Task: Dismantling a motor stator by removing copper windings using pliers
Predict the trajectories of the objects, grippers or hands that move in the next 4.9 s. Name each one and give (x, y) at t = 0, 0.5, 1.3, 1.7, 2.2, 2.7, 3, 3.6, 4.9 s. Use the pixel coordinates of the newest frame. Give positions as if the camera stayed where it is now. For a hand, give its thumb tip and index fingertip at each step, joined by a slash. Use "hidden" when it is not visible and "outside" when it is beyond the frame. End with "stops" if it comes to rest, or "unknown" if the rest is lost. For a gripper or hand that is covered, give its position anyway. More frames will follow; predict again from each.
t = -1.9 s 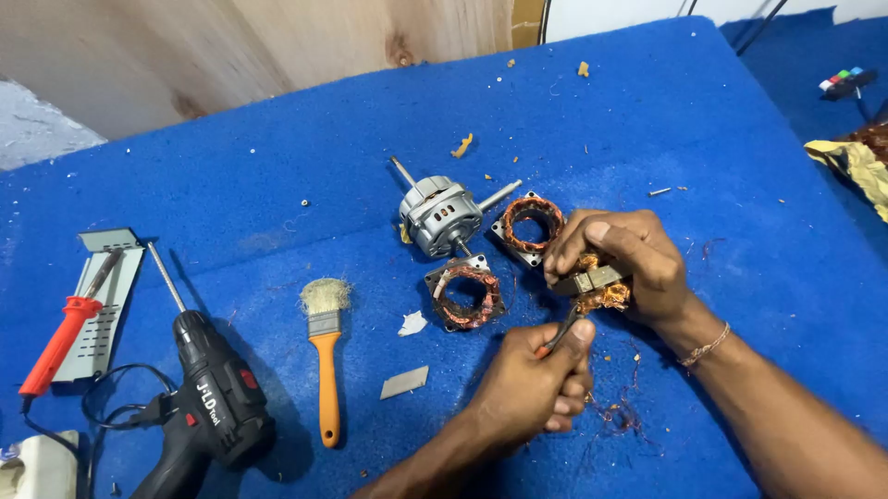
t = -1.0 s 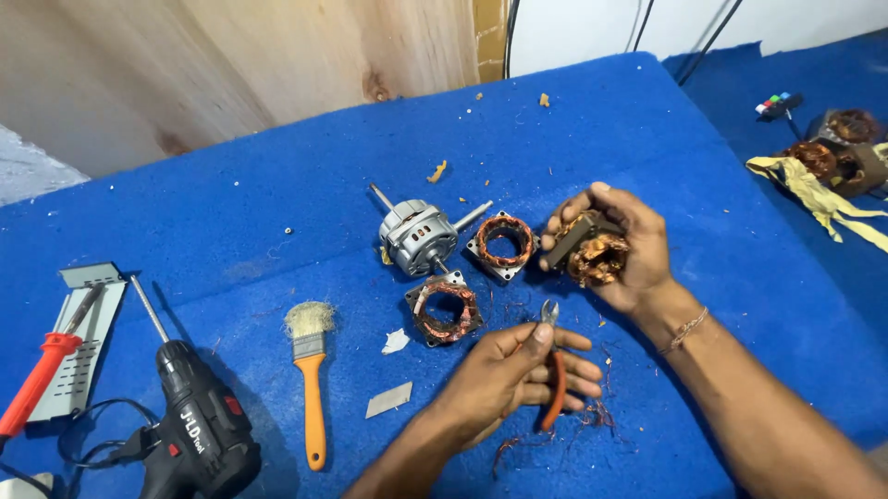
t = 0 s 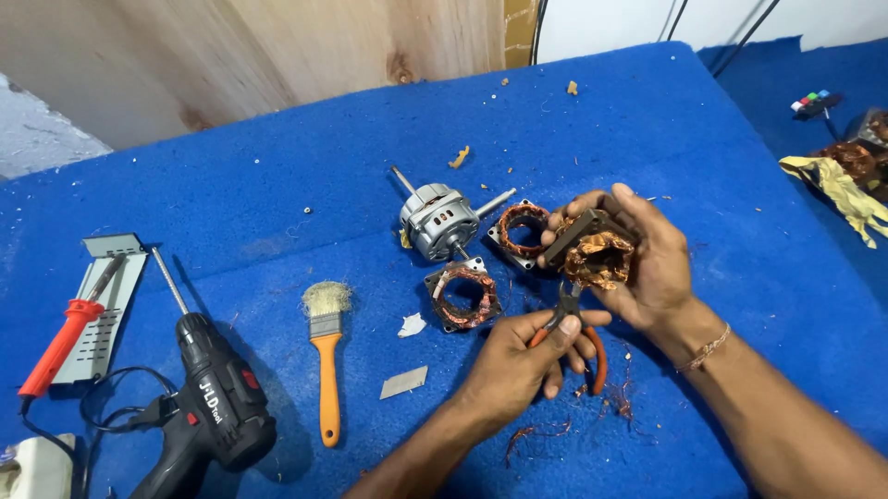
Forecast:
orange-handled cutting pliers: (569, 330) (563, 338) (561, 354) (560, 357) (550, 341) (552, 351) (559, 349) (561, 357) (573, 362)
stator with frayed copper windings: (591, 249) (582, 260) (574, 274) (579, 275) (582, 273) (585, 266) (583, 266) (576, 280) (568, 285)
left hand: (579, 323)/(605, 317) (568, 318)/(601, 338) (573, 321)/(592, 353) (588, 318)/(575, 363) (583, 319)/(563, 363) (583, 330)/(581, 352) (574, 323)/(614, 348) (566, 321)/(603, 353) (567, 312)/(615, 341)
right hand: (618, 187)/(571, 212) (600, 206)/(565, 225) (577, 227)/(556, 245) (580, 227)/(558, 247) (583, 220)/(559, 242) (581, 218)/(562, 232) (588, 214)/(565, 226) (574, 227)/(551, 248) (571, 234)/(549, 254)

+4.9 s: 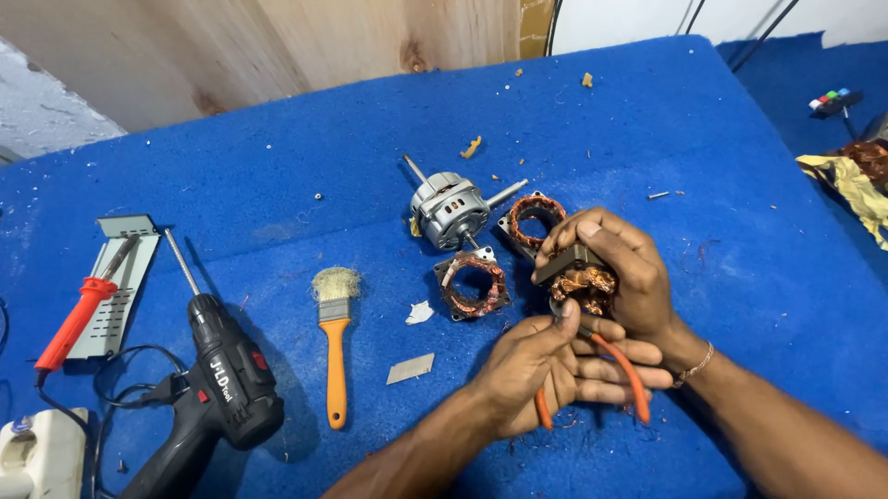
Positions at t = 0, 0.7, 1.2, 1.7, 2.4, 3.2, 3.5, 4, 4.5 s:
orange-handled cutting pliers: (581, 353) (571, 366) (579, 375) (571, 376) (574, 389) (572, 377) (559, 354) (574, 342) (596, 357)
stator with frayed copper windings: (579, 277) (581, 285) (584, 287) (586, 287) (599, 295) (608, 263) (607, 255) (620, 240) (608, 256)
left hand: (577, 304)/(625, 334) (615, 332)/(597, 372) (618, 346)/(625, 389) (633, 337)/(577, 380) (644, 355)/(573, 396) (613, 354)/(611, 376) (592, 338)/(599, 331) (594, 332)/(618, 312) (622, 357)/(655, 358)
right hand: (584, 226)/(561, 245) (583, 233)/(562, 257) (585, 237)/(562, 262) (586, 233)/(562, 261) (570, 242)/(561, 280) (594, 214)/(570, 233) (601, 205)/(577, 221) (627, 192)/(599, 201) (612, 202)/(586, 218)

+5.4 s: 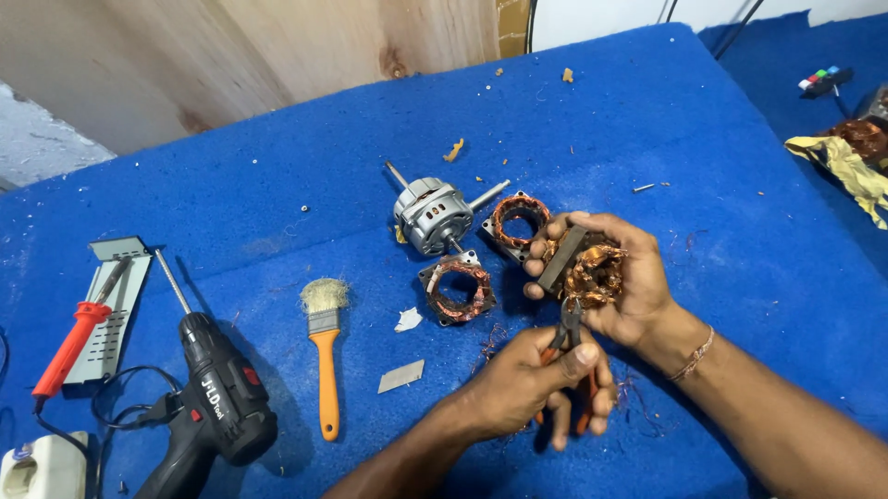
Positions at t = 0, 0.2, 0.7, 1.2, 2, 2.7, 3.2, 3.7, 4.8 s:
orange-handled cutting pliers: (568, 358) (565, 354) (565, 344) (550, 352) (559, 358) (557, 358) (558, 381) (555, 379) (555, 370)
stator with frayed copper windings: (583, 268) (588, 267) (599, 263) (590, 258) (595, 254) (583, 264) (579, 290) (578, 283) (580, 274)
left hand: (598, 351)/(606, 378) (597, 346)/(595, 373) (593, 338)/(590, 368) (581, 350)/(572, 371) (575, 331)/(630, 361) (579, 328)/(604, 371) (583, 346)/(609, 389) (576, 357)/(618, 395) (582, 340)/(594, 368)
right hand: (576, 217)/(552, 232) (584, 216)/(558, 228) (604, 210)/(580, 226) (586, 207)/(566, 224) (599, 201)/(573, 218) (581, 209)/(558, 232) (561, 241)/(550, 275) (568, 227)/(551, 261) (565, 219)/(550, 256)

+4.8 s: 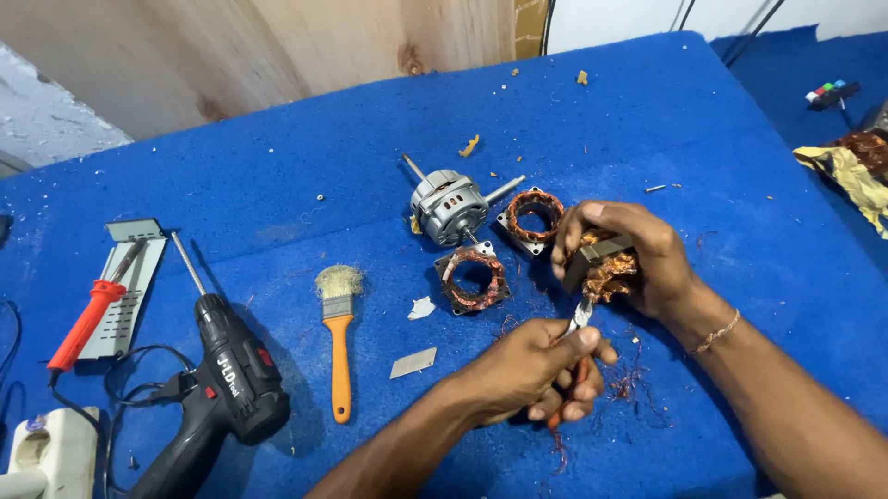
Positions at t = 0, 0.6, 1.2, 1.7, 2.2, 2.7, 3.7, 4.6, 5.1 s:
orange-handled cutting pliers: (570, 359) (565, 353) (571, 361) (570, 353) (567, 352) (562, 339) (570, 339) (572, 332) (571, 326)
stator with frayed copper windings: (601, 265) (601, 260) (600, 261) (598, 261) (594, 264) (599, 262) (604, 260) (611, 248) (605, 257)
left hand: (598, 330)/(609, 359) (587, 321)/(622, 364) (599, 341)/(624, 378) (595, 314)/(609, 368) (596, 312)/(607, 371) (577, 294)/(598, 354) (611, 318)/(606, 357) (591, 312)/(613, 327) (594, 311)/(619, 303)
right hand: (588, 210)/(571, 247) (600, 199)/(575, 232) (602, 195)/(575, 227) (600, 198)/(572, 231) (603, 202)/(570, 229) (608, 198)/(574, 225) (604, 204)/(577, 224) (626, 187)/(591, 211) (615, 193)/(582, 221)

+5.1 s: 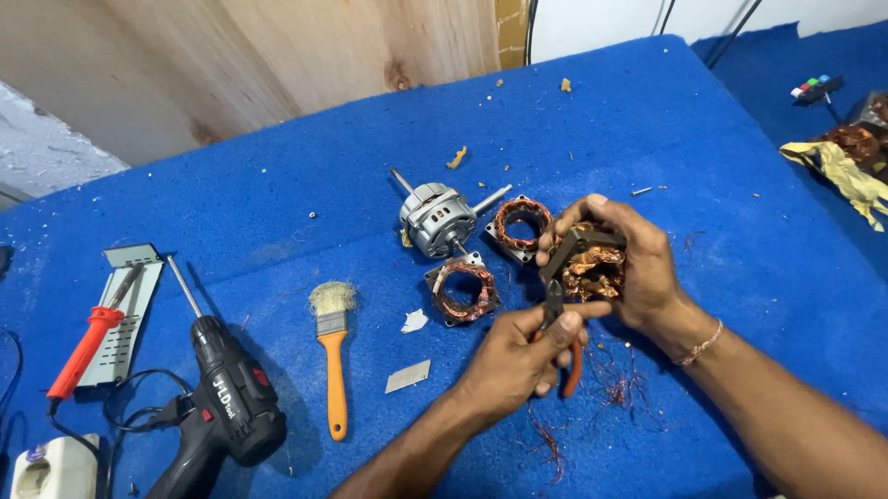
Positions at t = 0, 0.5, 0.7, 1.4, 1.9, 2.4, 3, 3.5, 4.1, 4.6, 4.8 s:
orange-handled cutting pliers: (556, 334) (569, 343) (560, 336) (535, 323) (536, 325) (537, 327) (557, 343) (553, 346) (565, 346) (551, 329) (549, 327)
stator with frayed copper windings: (586, 263) (582, 265) (579, 263) (548, 222) (538, 244) (539, 239) (542, 254) (537, 257) (559, 228) (573, 213) (570, 220)
left hand: (577, 318)/(604, 308) (593, 336)/(624, 345) (585, 323)/(613, 343) (556, 295)/(577, 309) (540, 284)/(574, 311) (563, 304)/(576, 317) (580, 325)/(614, 336) (575, 329)/(592, 364) (585, 343)/(609, 345) (573, 322)/(595, 325) (565, 315)/(596, 323)
right hand: (592, 201)/(562, 229) (591, 205)/(559, 234) (586, 202)/(556, 229) (580, 226)/(539, 179) (547, 266)/(530, 206) (571, 239)/(543, 197) (571, 266)/(527, 214) (558, 268)/(520, 216) (605, 211)/(555, 193) (632, 180)/(572, 200) (620, 196)/(552, 211)

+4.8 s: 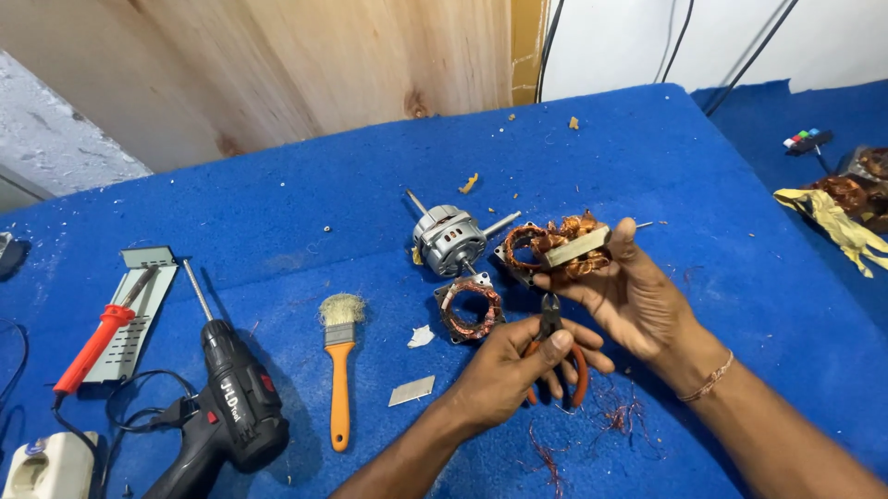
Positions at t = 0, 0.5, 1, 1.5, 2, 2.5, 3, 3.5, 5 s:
orange-handled cutting pliers: (554, 345) (548, 346) (541, 345) (558, 349) (568, 357) (562, 357) (560, 350) (559, 356) (558, 378)
stator with frayed copper windings: (576, 245) (585, 243) (576, 260) (578, 261) (578, 274) (581, 271) (578, 274) (573, 273) (557, 289)
left hand: (571, 334)/(598, 344) (564, 330)/(593, 341) (561, 327)/(580, 345) (573, 344)/(603, 343) (586, 350)/(603, 366) (579, 340)/(607, 364) (573, 341)/(606, 338) (573, 341)/(609, 347) (572, 339)/(584, 368)
right hand: (624, 226)/(559, 237) (624, 209)/(565, 222) (607, 223)/(544, 243) (595, 227)/(549, 247) (584, 238)/(547, 259) (587, 238)/(552, 257) (580, 244)/(551, 261) (578, 249)/(565, 266) (558, 269)/(569, 278)

